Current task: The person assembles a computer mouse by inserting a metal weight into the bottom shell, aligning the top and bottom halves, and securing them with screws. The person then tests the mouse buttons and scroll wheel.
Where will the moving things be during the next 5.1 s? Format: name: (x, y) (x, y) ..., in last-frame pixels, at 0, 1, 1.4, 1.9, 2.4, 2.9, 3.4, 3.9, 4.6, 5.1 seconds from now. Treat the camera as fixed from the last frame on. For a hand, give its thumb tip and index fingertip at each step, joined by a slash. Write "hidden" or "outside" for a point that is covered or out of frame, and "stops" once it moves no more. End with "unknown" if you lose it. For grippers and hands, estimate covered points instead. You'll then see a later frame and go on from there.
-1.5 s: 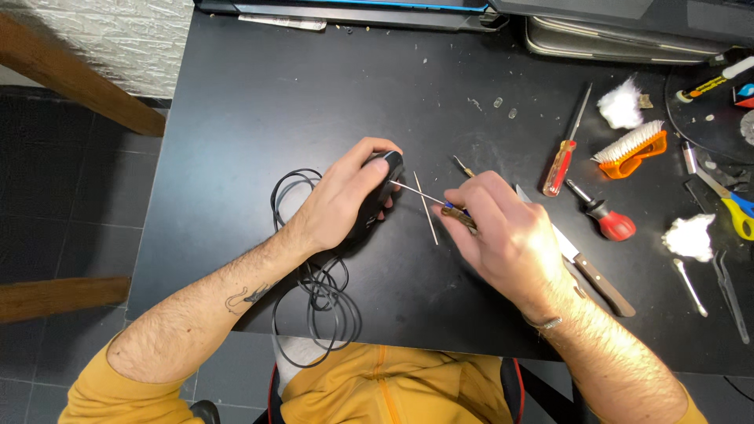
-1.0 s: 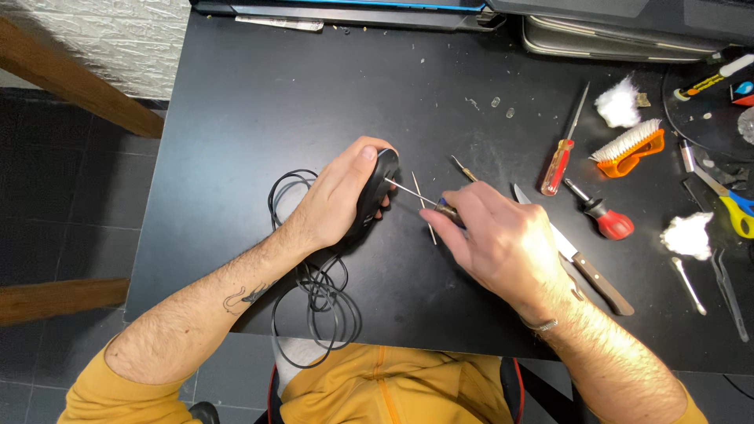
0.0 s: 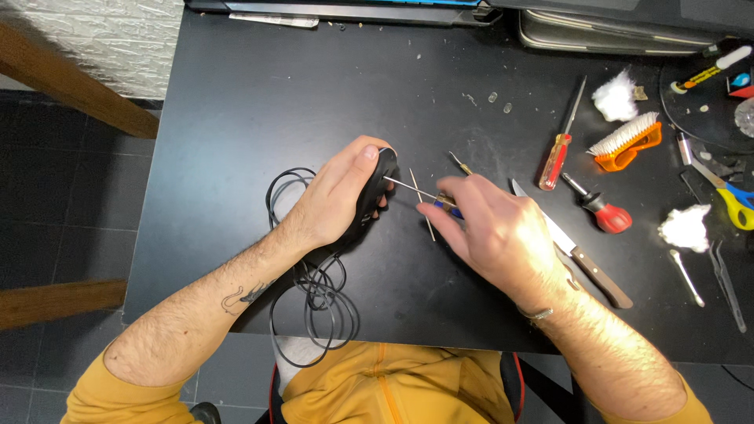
black wired computer mouse: (373, 191) (375, 189) (380, 187) (381, 189) (379, 190) (374, 175) (385, 195) (405, 212) (389, 229) (378, 204)
blue-handled screwdriver: (442, 203) (436, 205) (439, 218) (405, 207) (448, 211) (474, 199) (613, 313) (658, 355) (722, 299) (732, 261)
left hand: (371, 147)/(397, 164) (369, 149)/(400, 158) (376, 160)/(401, 158) (377, 162)/(398, 159) (377, 158)/(400, 159) (407, 195)/(391, 155) (405, 193)/(415, 167) (379, 238)/(394, 194) (346, 205)/(424, 224) (391, 174)/(403, 135)
right hand: (426, 208)/(441, 191) (442, 217)/(418, 196) (426, 213)/(408, 194) (429, 216)/(404, 196) (426, 215)/(409, 193) (453, 210)/(445, 189) (561, 302)/(556, 276) (594, 312)/(593, 287) (679, 275)/(692, 262) (663, 244)/(663, 247)

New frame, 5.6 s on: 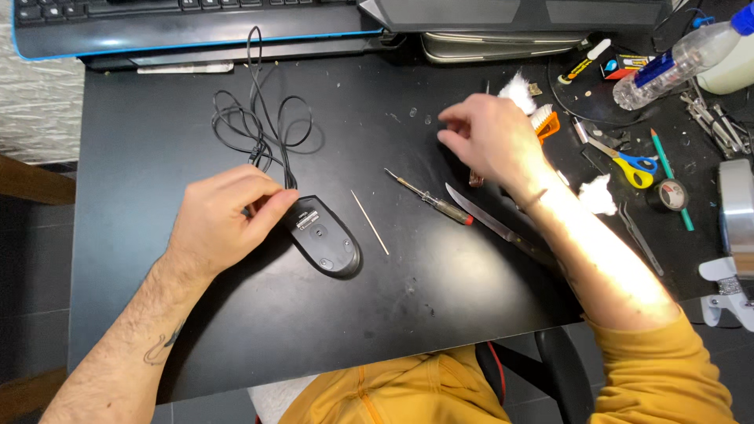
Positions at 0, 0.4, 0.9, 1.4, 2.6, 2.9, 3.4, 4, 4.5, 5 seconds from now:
small black mouse foot pad: (428, 119) (427, 121) (427, 123) (427, 125) (414, 143) (370, 218) (347, 224) (314, 232) (317, 232) (318, 254)
left hand: (290, 188)/(281, 204) (299, 198)/(285, 209) (297, 197)/(284, 206) (299, 197)/(287, 206) (299, 200)/(288, 208) (327, 238)/(328, 208) (334, 264)/(347, 251) (316, 233)/(316, 227) (311, 237)/(318, 227) (314, 257)/(318, 247)
right hand: (449, 133)/(444, 120) (429, 124)/(432, 115) (434, 123)/(433, 124) (438, 117)/(433, 124) (411, 151)/(417, 147) (389, 243)/(371, 216) (366, 287)/(344, 265) (358, 267)/(348, 233) (311, 271)/(321, 205) (317, 294)/(318, 223)

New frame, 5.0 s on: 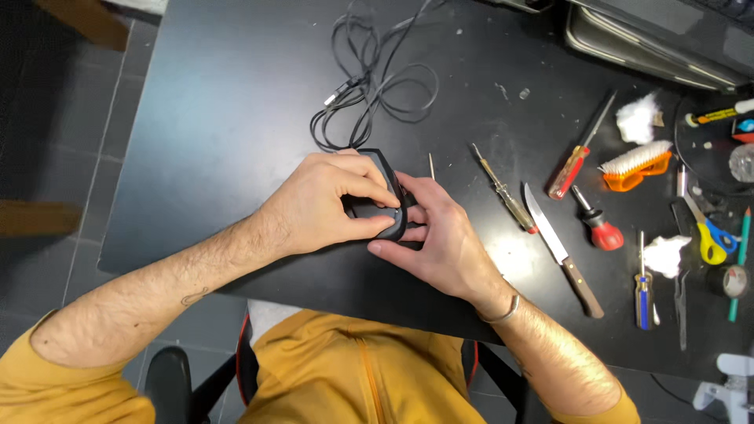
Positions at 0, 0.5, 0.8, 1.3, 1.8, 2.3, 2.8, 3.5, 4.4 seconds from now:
black wired computer mouse: (379, 196) (404, 207) (487, 166) (557, 141) (544, 128) (539, 136) (540, 134) (549, 128) (558, 125)
small black mouse foot pad: (395, 213) (413, 231) hidden hidden hidden hidden hidden hidden hidden
left hand: (390, 215)/(398, 207) (411, 236)/(416, 222) (480, 223)/(481, 219) (509, 203)/(510, 202) (488, 201)/(501, 199) (488, 209)/(506, 201) stops
right hand: (371, 248)/(393, 177) (423, 201)/(405, 195) (480, 166)/(446, 146) (514, 170)/(482, 135) (508, 166)/(477, 133) (505, 171)/(477, 137) (504, 173)/(477, 136) (547, 166)/(479, 132) (561, 168)/(484, 131)

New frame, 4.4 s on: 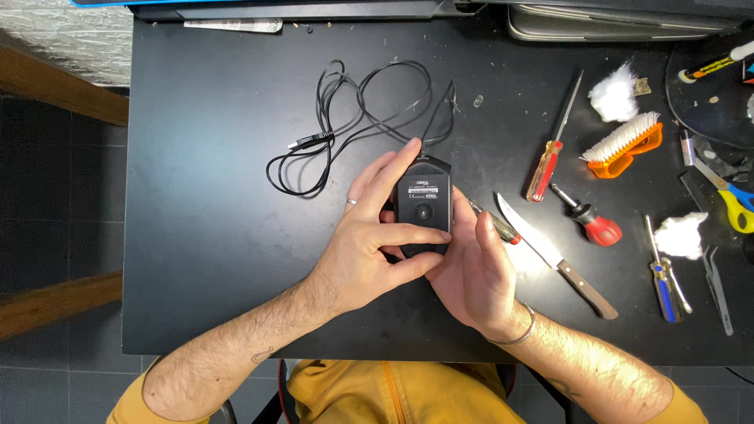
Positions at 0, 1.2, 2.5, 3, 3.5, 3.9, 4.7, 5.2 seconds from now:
left hand: (439, 250)/(448, 242) (439, 255)/(441, 246) (438, 252)/(443, 251) (434, 245)/(448, 246) (442, 252)/(441, 248) (440, 250)/(443, 248) (442, 245)/(449, 250) (423, 239)/(409, 160)
right hand: (485, 210)/(417, 175) (489, 214)/(423, 176) (491, 222)/(425, 180) (489, 220)/(425, 179) (489, 227)/(424, 180) (490, 225)/(427, 183) (490, 218)/(425, 180) (448, 235)/(414, 198)

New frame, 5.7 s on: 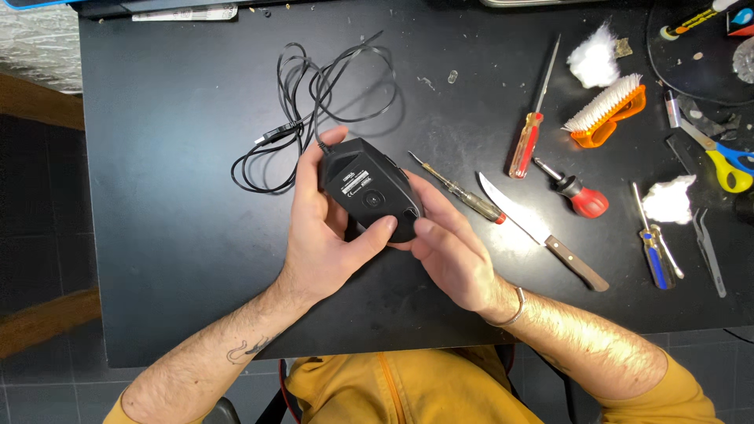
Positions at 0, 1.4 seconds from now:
right hand: (421, 222)/(395, 172) (397, 239)/(382, 180)

